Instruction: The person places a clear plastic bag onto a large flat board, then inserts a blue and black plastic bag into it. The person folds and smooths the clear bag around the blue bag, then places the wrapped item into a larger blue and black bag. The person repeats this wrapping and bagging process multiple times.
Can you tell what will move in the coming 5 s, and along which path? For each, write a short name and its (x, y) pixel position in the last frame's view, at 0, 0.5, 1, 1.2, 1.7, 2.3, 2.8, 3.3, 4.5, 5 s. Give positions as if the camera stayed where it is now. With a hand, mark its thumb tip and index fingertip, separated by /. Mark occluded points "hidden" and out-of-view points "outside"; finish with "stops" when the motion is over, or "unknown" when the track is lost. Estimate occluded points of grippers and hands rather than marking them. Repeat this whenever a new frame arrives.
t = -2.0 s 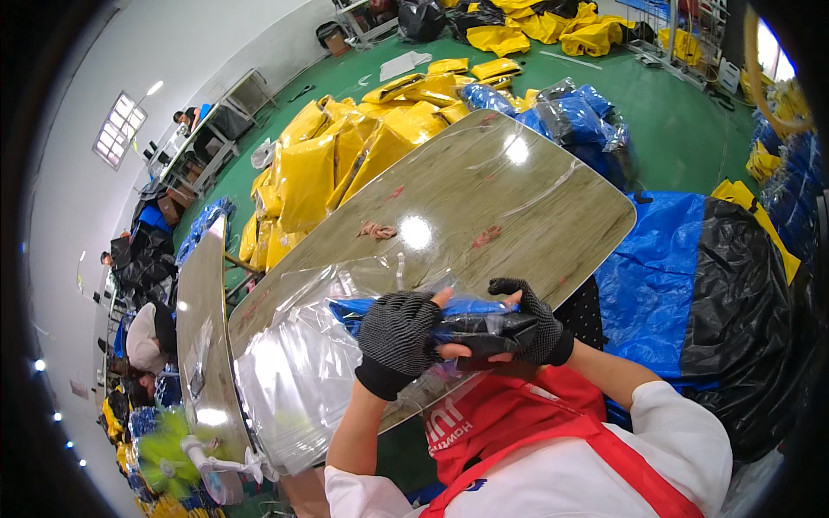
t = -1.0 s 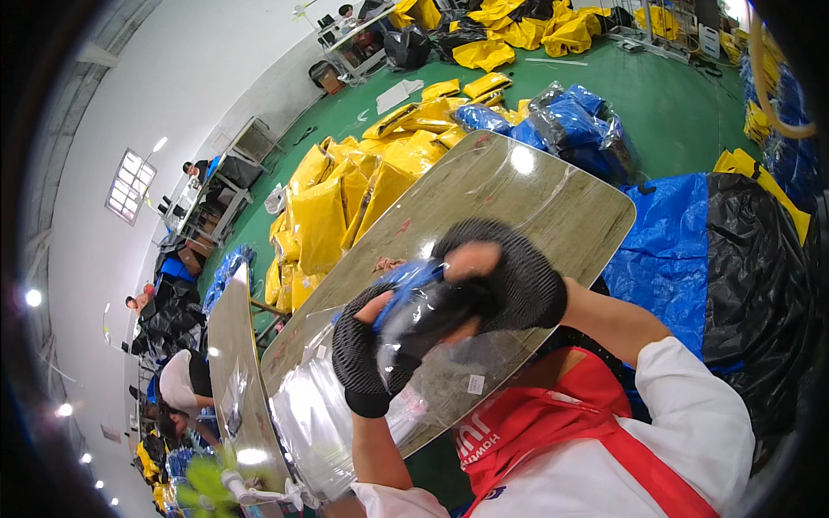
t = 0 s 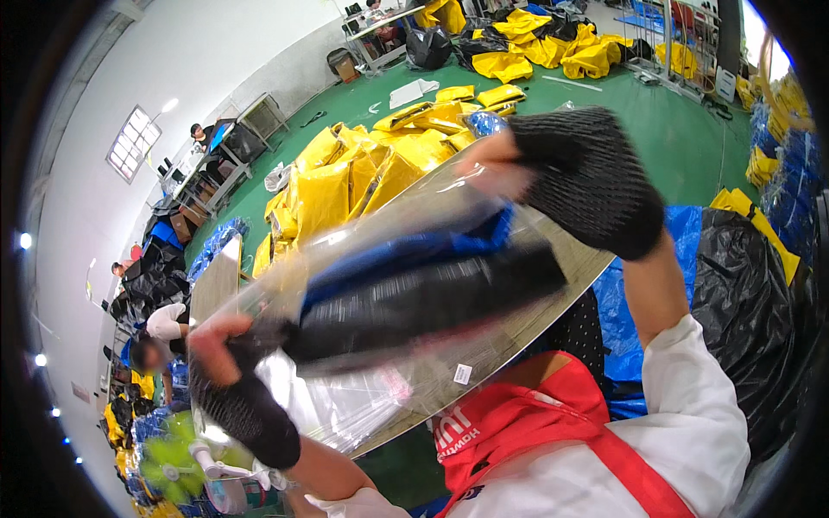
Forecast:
blue and black tarp bag: (421, 285) (484, 370) (490, 365) (475, 362) (471, 358) (473, 364) (452, 363) (448, 365) (467, 271) (509, 124)
clear plastic bag: (402, 278) (478, 359) (482, 348) (467, 346) (464, 343) (463, 347) (444, 349) (442, 350) (461, 263) (509, 124)
left hand: (197, 337)/(235, 323) (460, 322)/(448, 304) (451, 293)/(423, 268) (410, 313)/(387, 316) (375, 310)/(382, 307) (382, 303)/(395, 306) (340, 331)/(358, 321) (330, 351)/(351, 344) (379, 236)/(398, 240) (492, 327)/(484, 297)
right hand: (466, 181)/(460, 163) (450, 281)/(453, 285) (463, 270)/(475, 271) (454, 264)/(465, 265) (472, 229)/(481, 238) (393, 303)/(396, 297) (433, 134)/(434, 127) (469, 261)/(460, 273) (571, 349)/(575, 336) (586, 318)/(591, 309)

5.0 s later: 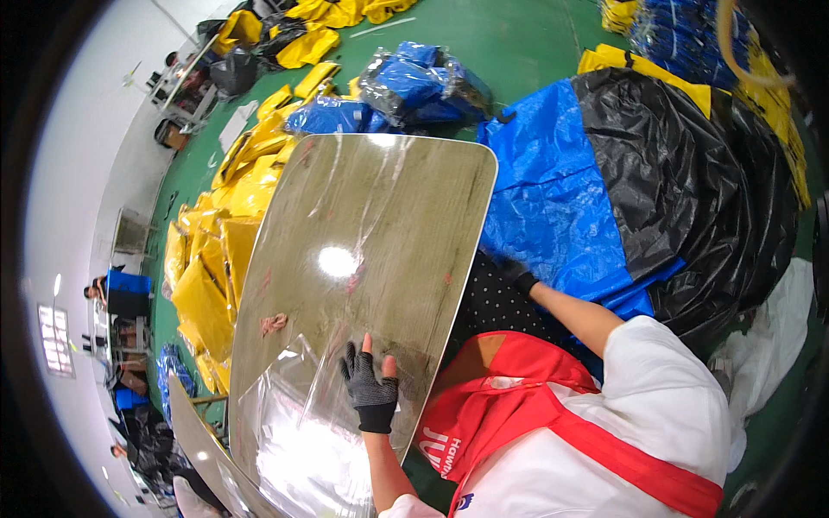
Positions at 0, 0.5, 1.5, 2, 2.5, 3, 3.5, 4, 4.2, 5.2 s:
blue and black tarp bag: (611, 201) (494, 354) (225, 442) (235, 459) (352, 425) (289, 455) (353, 423) (213, 444) (150, 444) (273, 393)
left hand: (391, 359)/(364, 336) (281, 326)/(310, 311) (291, 434)/(265, 431) (360, 391)/(328, 376) (344, 514)/(329, 509) (381, 412)/(338, 393) (428, 382)/(402, 355) (412, 389)/(385, 361) (331, 471)/(304, 459) (403, 353)/(365, 328)
right hand: (490, 264)/(491, 250) (433, 459)/(406, 454) (308, 200)/(280, 155) (435, 335)/(408, 321) (456, 354)/(420, 334) (415, 223)/(395, 203) (512, 313)/(495, 314) (352, 303)/(358, 284) (369, 279)/(380, 264) (422, 241)/(406, 228)

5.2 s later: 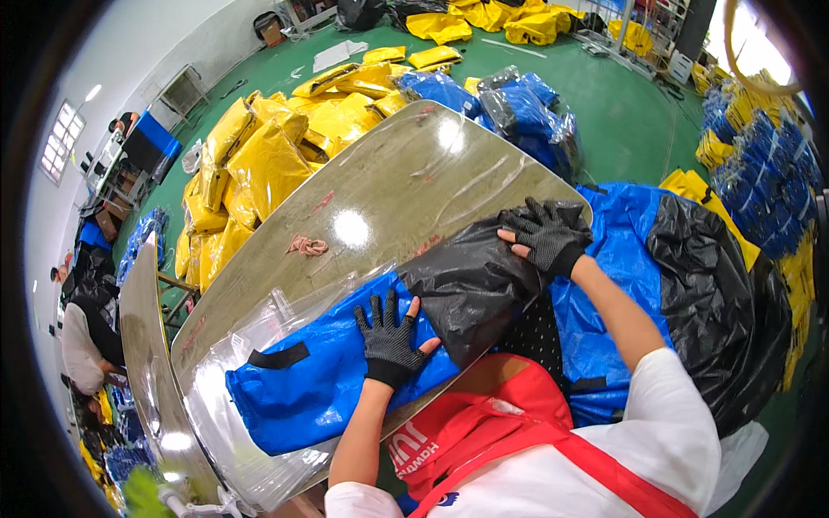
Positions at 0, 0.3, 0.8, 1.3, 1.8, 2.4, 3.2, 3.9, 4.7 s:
blue and black tarp bag: (408, 317) (398, 326) (408, 325) (352, 366) (351, 379) (411, 328) (416, 328) (486, 199) (494, 244)
clear plastic bag: hidden hidden hidden hidden hidden (373, 386) (369, 358) (369, 358) (381, 360)
left hand: (437, 342)/(414, 300) (468, 297)/(441, 260) (474, 294)/(445, 259) (284, 412)/(241, 412) (262, 440)/(257, 416) (428, 288)/(401, 258) (360, 301)/(332, 277) (463, 291)/(413, 252) (369, 317)/(355, 304)
right hand: (513, 251)/(503, 232) (536, 233)/(559, 201) (523, 242)/(526, 226) (414, 377)/(376, 351) (341, 382)/(327, 359) (435, 382)/(427, 374) (445, 307)/(425, 287) (527, 252)/(521, 232) (540, 263)/(527, 270)

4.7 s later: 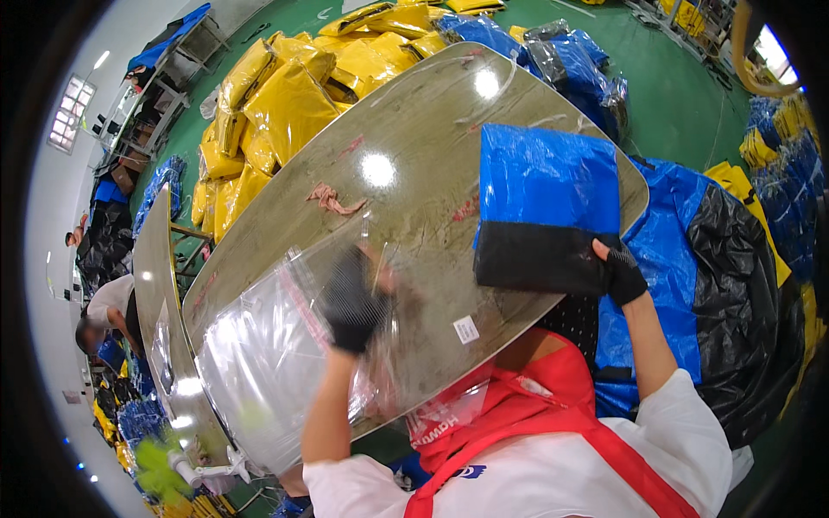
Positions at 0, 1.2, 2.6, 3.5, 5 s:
blue and black tarp bag: (547, 210) (529, 336) (440, 412) (476, 392) (439, 333)
clear plastic bag: (408, 330) (370, 315) (382, 309) (439, 332) (393, 312)
left hand: (399, 283)/(382, 266) (406, 332)/(402, 306) (368, 406)/(369, 381) (420, 415)/(419, 391) (461, 414)/(449, 395)
right hand: (595, 241)/(578, 245) (598, 334)/(596, 331) (505, 339)/(492, 335) (524, 375)/(509, 345) (528, 408)/(528, 339)

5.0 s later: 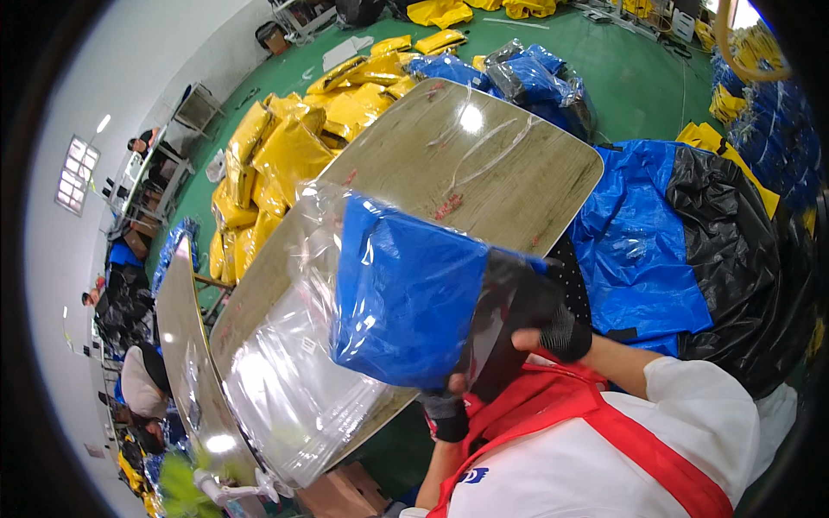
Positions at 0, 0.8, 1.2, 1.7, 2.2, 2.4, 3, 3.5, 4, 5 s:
blue and black tarp bag: (434, 298) (458, 173) (423, 181) (446, 232) (458, 239) (460, 245) (485, 381) (418, 332) (398, 331) (375, 339)
clear plastic bag: (395, 287) (426, 166) (386, 165) (419, 242) (451, 263) (451, 255) (465, 345) (408, 312) (388, 312) (368, 322)
left hand: (467, 380)/(455, 366) (490, 294)/(480, 257) (417, 331)/(422, 281) (451, 381)/(416, 353) (320, 266)/(335, 231) (262, 289)/(297, 257) (285, 284)/(316, 273) (335, 278)/(347, 263) (339, 285)/(321, 269) (326, 283)/(342, 282)
right hand: (515, 344)/(506, 286) (568, 229)/(559, 204) (533, 214)/(527, 185) (507, 251)/(499, 202) (495, 159)/(482, 164) (484, 149)/(470, 145) (471, 190)/(478, 200) (350, 265)/(352, 263) (347, 279)/(345, 273) (329, 279)/(330, 271)

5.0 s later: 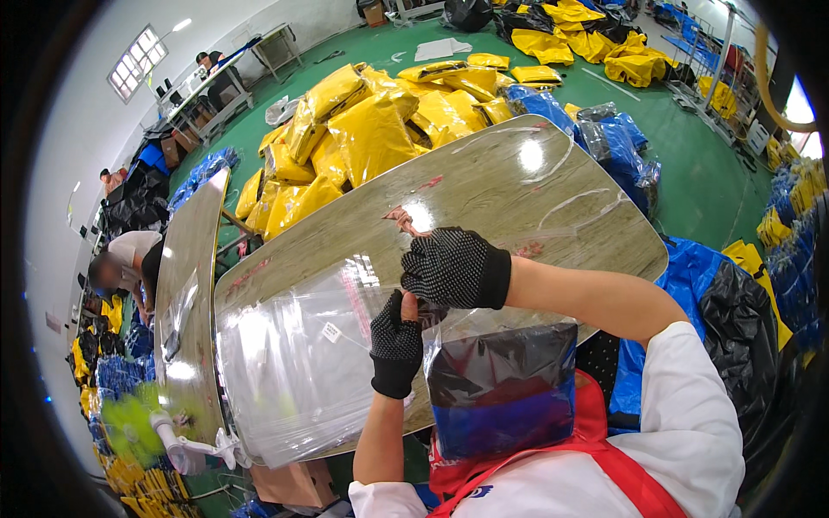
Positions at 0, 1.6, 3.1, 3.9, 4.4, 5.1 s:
blue and black tarp bag: (503, 388) (534, 399) (672, 163) hidden hidden hidden
clear plastic bag: (500, 369) (528, 382) (672, 163) hidden hidden hidden
blue and black tarp bag: (710, 317) (710, 317) (709, 356) (777, 300) (568, 270) (495, 296)
left hand: (408, 290)/(418, 292) (430, 376)/(408, 362) (653, 348)/(649, 338) (677, 253)/(673, 234) (299, 420)/(295, 394) (367, 447)/(356, 436)
right hand: (414, 287)/(416, 279) (585, 365)/(591, 343) (739, 427)/(753, 380) unknown

